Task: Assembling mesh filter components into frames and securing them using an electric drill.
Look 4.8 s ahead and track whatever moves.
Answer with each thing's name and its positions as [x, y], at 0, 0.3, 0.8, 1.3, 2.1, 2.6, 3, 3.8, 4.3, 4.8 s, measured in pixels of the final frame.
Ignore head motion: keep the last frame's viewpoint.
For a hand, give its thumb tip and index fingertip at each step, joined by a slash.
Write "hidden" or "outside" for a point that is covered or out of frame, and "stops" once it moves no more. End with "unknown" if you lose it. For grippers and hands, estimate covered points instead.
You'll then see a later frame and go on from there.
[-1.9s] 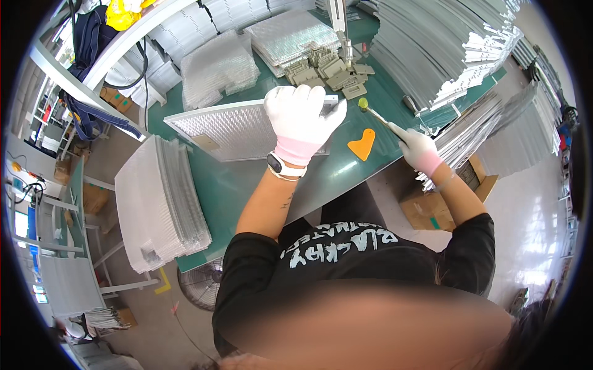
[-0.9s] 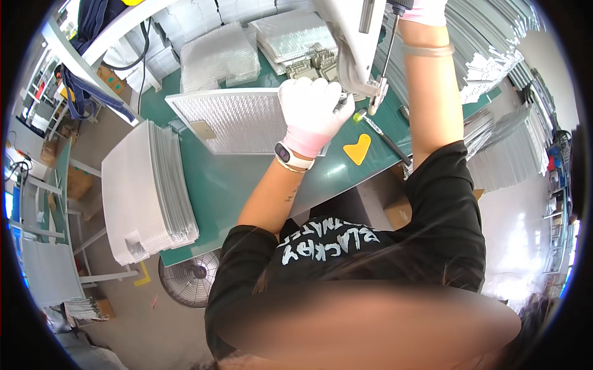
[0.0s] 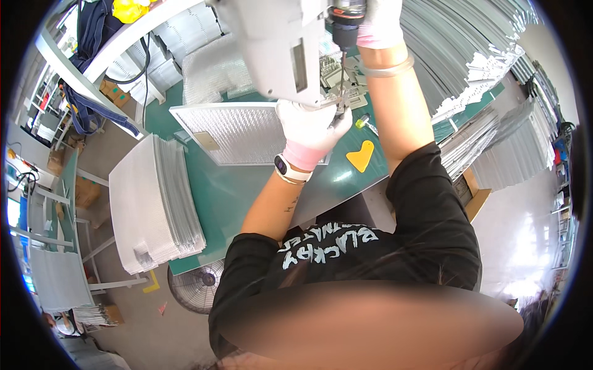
aluminium-framed mesh filter: [246, 134] [241, 132] [246, 132] [240, 147] [319, 216] [329, 227] [335, 231] [328, 224] [281, 174] [283, 172]
orange electric drill with grey feeder attachment: [345, 14] [339, 35] [328, 53] [340, 15] [337, 59] [332, 103] [320, 119] [326, 88] [326, 15] outside
left hand: [343, 110]/[338, 103] [341, 110]/[336, 105] [343, 114]/[335, 105] [335, 145]/[326, 145] [302, 194]/[290, 195] [317, 223]/[304, 224] [324, 226]/[319, 215] [313, 219]/[303, 210] [255, 118]/[242, 120] [267, 111]/[249, 111]
right hand: outside outside outside outside outside/[328, 6] [377, 59]/[320, 51] [335, 133]/[285, 98] [351, 56]/[313, 48] unknown

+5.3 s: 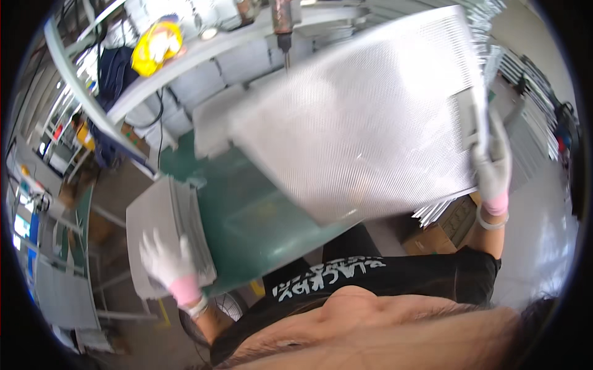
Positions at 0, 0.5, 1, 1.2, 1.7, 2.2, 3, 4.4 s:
fine grey notched mesh sheet: [156, 231] [156, 231] [147, 241] [110, 221] [206, 218] [249, 209] [270, 186] [270, 186]
shiny notched expanded mesh sheet: hidden hidden hidden hidden hidden [215, 119] [216, 113] [244, 125]
left hand: [182, 242]/[154, 228] [183, 264]/[160, 263] [140, 266]/[128, 265] [98, 269]/[103, 259] [247, 255]/[222, 243] [277, 238]/[263, 226] [193, 133]/[182, 132] [213, 156]/[219, 155]

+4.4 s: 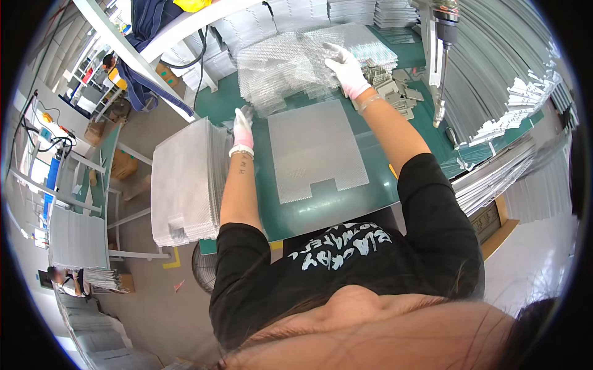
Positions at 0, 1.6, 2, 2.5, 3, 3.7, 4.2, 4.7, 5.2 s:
shiny notched expanded mesh sheet: [285, 76] [313, 173] [313, 174] [314, 174] [313, 162] [313, 162] [313, 162] [313, 162] hidden
coarse notched expanded mesh sheet: [361, 44] [361, 44] [361, 44] [361, 44] [332, 41] [343, 41] [335, 48] [305, 161] [312, 162]
left hand: [245, 106]/[251, 105] [295, 212]/[270, 195] [296, 213]/[270, 196] [292, 209]/[278, 185] [296, 206]/[280, 181] [286, 212]/[264, 187] [306, 208]/[294, 182] [283, 215]/[263, 195] [300, 199]/[276, 181]
right hand: [328, 62]/[326, 47] [356, 188]/[354, 165] [356, 190]/[355, 167] [360, 184]/[356, 167] [317, 71]/[331, 65] [348, 69]/[360, 55] [373, 54]/[394, 35] [374, 181]/[382, 139] [358, 172]/[361, 141]

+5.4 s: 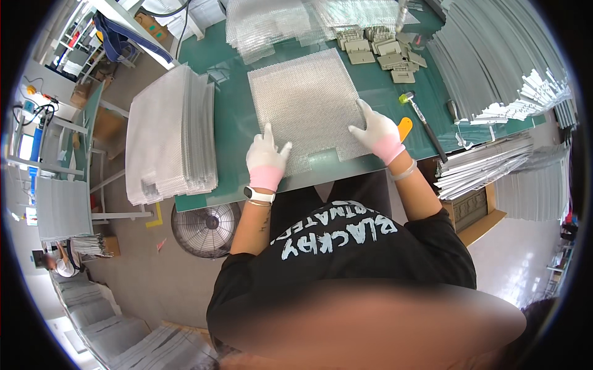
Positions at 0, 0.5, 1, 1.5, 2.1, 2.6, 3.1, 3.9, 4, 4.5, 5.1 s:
coarse notched expanded mesh sheet: [307, 110] [308, 110] [310, 114] [312, 134] [312, 134] [313, 138] [310, 141] [313, 137] [324, 143] [324, 154] [325, 156]
grey-green plastic latch: hidden hidden hidden [408, 72] [331, 199] [329, 192] [325, 197] [329, 189] [348, 194] [359, 196] [353, 196]
left hand: [289, 146]/[267, 125] [291, 148]/[271, 127] [290, 148]/[282, 121] [260, 187]/[254, 176] [304, 192]/[317, 190] [312, 195]/[318, 189] [319, 195]/[324, 205] [333, 169]/[336, 143] [348, 177]/[353, 152] [348, 189]/[360, 170] [345, 189]/[356, 169]
right hand: [353, 128]/[361, 100] [351, 132]/[357, 107] [381, 80]/[391, 67] [413, 75]/[411, 71] [333, 200]/[324, 195] [333, 190]/[326, 193] [344, 182]/[339, 189] [336, 187]/[325, 191] [356, 188]/[346, 187] [359, 185]/[356, 183] [354, 181]/[352, 178]

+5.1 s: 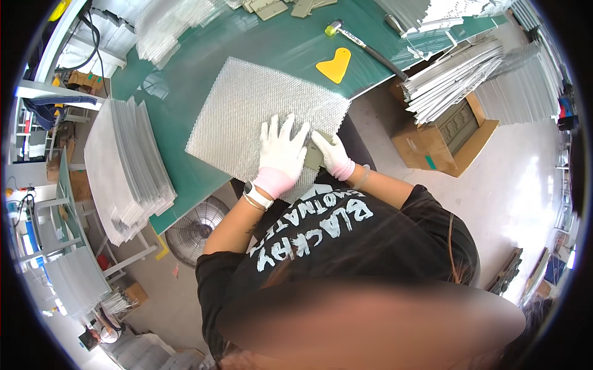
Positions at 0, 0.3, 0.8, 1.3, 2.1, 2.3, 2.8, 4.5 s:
coarse notched expanded mesh sheet: [267, 122] [242, 95] [235, 95] [235, 95] [235, 95] [235, 95] [242, 98] [233, 81]
grey-green plastic latch: [315, 153] [273, 129] [261, 127] [261, 127] [261, 127] [261, 127] [248, 149] [255, 116]
bendable aluminium frame strip: hidden hidden [425, 93] [283, 186] [316, 218] [351, 161] [351, 197] [326, 214]
left hand: [302, 148]/[306, 123] [265, 122]/[271, 103] [327, 173]/[331, 159] [143, 222]/[168, 210] [234, 175]/[210, 165] [285, 157]/[289, 142] [285, 123]/[299, 113] [214, 140]/[206, 124]
right hand: [310, 136]/[308, 134] [330, 141]/[324, 131] [361, 132]/[351, 127] [420, 97]/[404, 96] [303, 17]/[299, 23] [303, 47]/[301, 48] [320, 115]/[317, 87] [306, 79]/[307, 78]

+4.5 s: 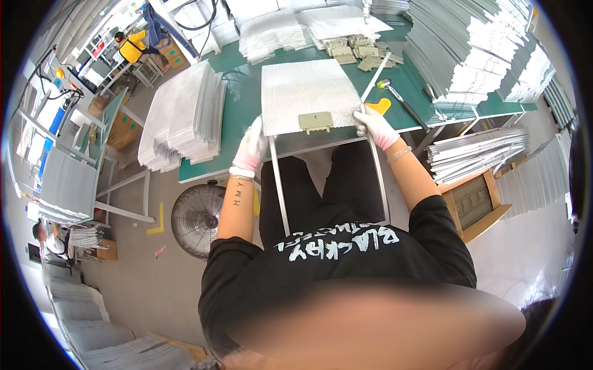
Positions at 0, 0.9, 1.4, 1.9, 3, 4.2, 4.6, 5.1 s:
coarse notched expanded mesh sheet: [308, 95] [267, 6] [271, 17] [289, 53] [296, 83] [311, 152] [297, 93] [290, 80]
grey-green plastic latch: [315, 121] [280, 49] [292, 67] [297, 92] [298, 89] hidden [293, 60] [293, 77]
bendable aluminium frame strip: [335, 228] [309, 135] [306, 117] [301, 112] [300, 96] [354, 115] [305, 67] [297, 85]
left hand: [276, 127]/[275, 114] [221, 69]/[220, 60] [242, 83]/[239, 75] [232, 70]/[228, 66] [222, 74]/[221, 72] [329, 136]/[338, 126] [199, 126]/[237, 105] [231, 74]/[226, 66]
right hand: [359, 112]/[360, 112] [344, 27]/[344, 32] [345, 56]/[346, 51] [352, 44]/[350, 36] [354, 42]/[353, 40] [413, 123]/[383, 126] [364, 70]/[365, 71] [349, 39]/[347, 37]

